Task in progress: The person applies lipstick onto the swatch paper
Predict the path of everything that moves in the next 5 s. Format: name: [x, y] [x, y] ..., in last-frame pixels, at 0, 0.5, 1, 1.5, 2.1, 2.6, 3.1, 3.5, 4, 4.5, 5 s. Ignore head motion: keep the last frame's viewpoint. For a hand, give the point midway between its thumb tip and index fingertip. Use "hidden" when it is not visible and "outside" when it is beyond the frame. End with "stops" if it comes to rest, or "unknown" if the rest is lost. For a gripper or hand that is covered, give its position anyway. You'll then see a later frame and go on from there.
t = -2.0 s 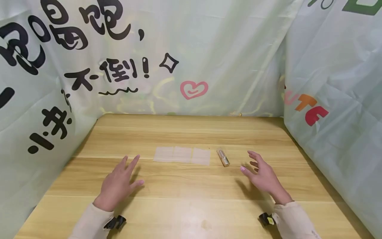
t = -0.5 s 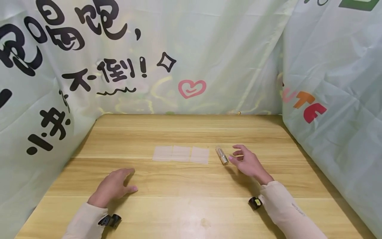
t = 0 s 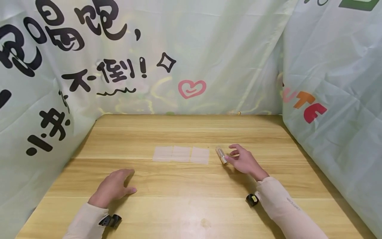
red lipstick in a metallic tube: [223, 158] [223, 158] [223, 158] [221, 156] [221, 155] [222, 154] [223, 153] [223, 151] [222, 150] [222, 149] [221, 147]
translucent pink lipstick cap: [220, 153] [220, 153] [220, 153] [219, 152] [218, 152] [218, 151] [220, 149] [219, 148] [219, 147] [218, 145] [217, 144]

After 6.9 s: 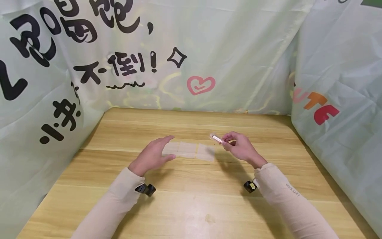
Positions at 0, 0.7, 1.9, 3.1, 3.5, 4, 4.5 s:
red lipstick in a metallic tube: [221, 141] [216, 142] [207, 151] [202, 158] [203, 158] [205, 157] [207, 156]
translucent pink lipstick cap: [215, 138] [210, 140] [201, 149] [195, 158] [194, 158] [194, 158] [190, 158]
left hand: [178, 147] [187, 145] [198, 151] [201, 161] [200, 162] [201, 162] [197, 160]
right hand: [226, 143] [221, 145] [213, 152] [206, 158] [205, 160] [206, 159] [210, 158]

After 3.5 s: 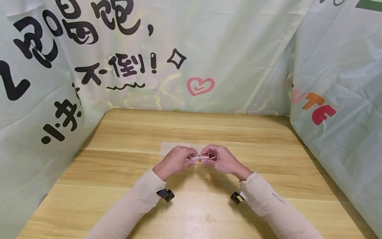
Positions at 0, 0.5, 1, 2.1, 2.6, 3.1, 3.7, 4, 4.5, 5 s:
red lipstick in a metallic tube: [203, 157] [204, 156] [207, 155] [210, 153] [211, 152] stops
translucent pink lipstick cap: [194, 158] [193, 158] [190, 157] [189, 156] [188, 157] [188, 159] [187, 164] [187, 167] [186, 171] [185, 174]
left hand: [200, 161] [200, 162] [197, 160] [195, 158] [194, 160] [194, 162] [193, 167] [193, 168] [190, 172] [189, 177]
right hand: [204, 160] [205, 159] [210, 158] [214, 155] [215, 154] [216, 153] stops

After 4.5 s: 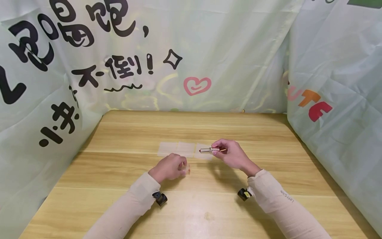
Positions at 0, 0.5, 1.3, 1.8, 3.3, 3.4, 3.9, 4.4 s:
red lipstick in a metallic tube: [211, 150] [211, 150] [210, 149] [209, 149] [205, 145] [204, 145] [201, 144] [198, 143]
left hand: [189, 172] [187, 176] [187, 177] [187, 179] [199, 154] [199, 151] [199, 146] [196, 141]
right hand: [215, 151] [216, 151] [214, 151] [213, 150] [210, 146] [210, 146] [207, 145] [204, 145]

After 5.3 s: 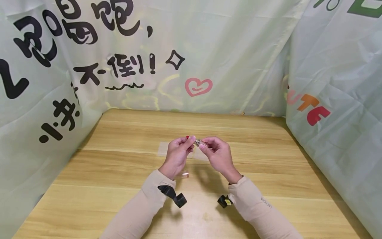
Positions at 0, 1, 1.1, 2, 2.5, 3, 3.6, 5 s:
red lipstick in a metallic tube: [198, 142] [196, 141] [196, 141] [195, 140] [195, 139] [196, 139] [195, 139] [198, 134]
left hand: [197, 139] [194, 137] [195, 137] [195, 137] [195, 137] [195, 137] [195, 137] [180, 136]
right hand: [204, 144] [204, 143] [204, 143] [204, 141] [204, 141] [204, 140] [204, 140] [208, 136]

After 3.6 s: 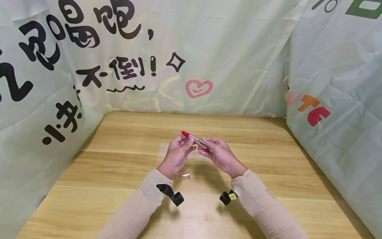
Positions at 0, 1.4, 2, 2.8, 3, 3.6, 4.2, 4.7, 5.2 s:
red lipstick in a metallic tube: [196, 140] [199, 135] [198, 136] [192, 138] [188, 139] [184, 142] [180, 142] stops
left hand: [195, 138] [181, 137] [176, 139] [169, 145] [168, 148] [167, 151] stops
right hand: [205, 141] [208, 137] [205, 136] [197, 139] [194, 140] [189, 142] [185, 143] [182, 142] [181, 142]

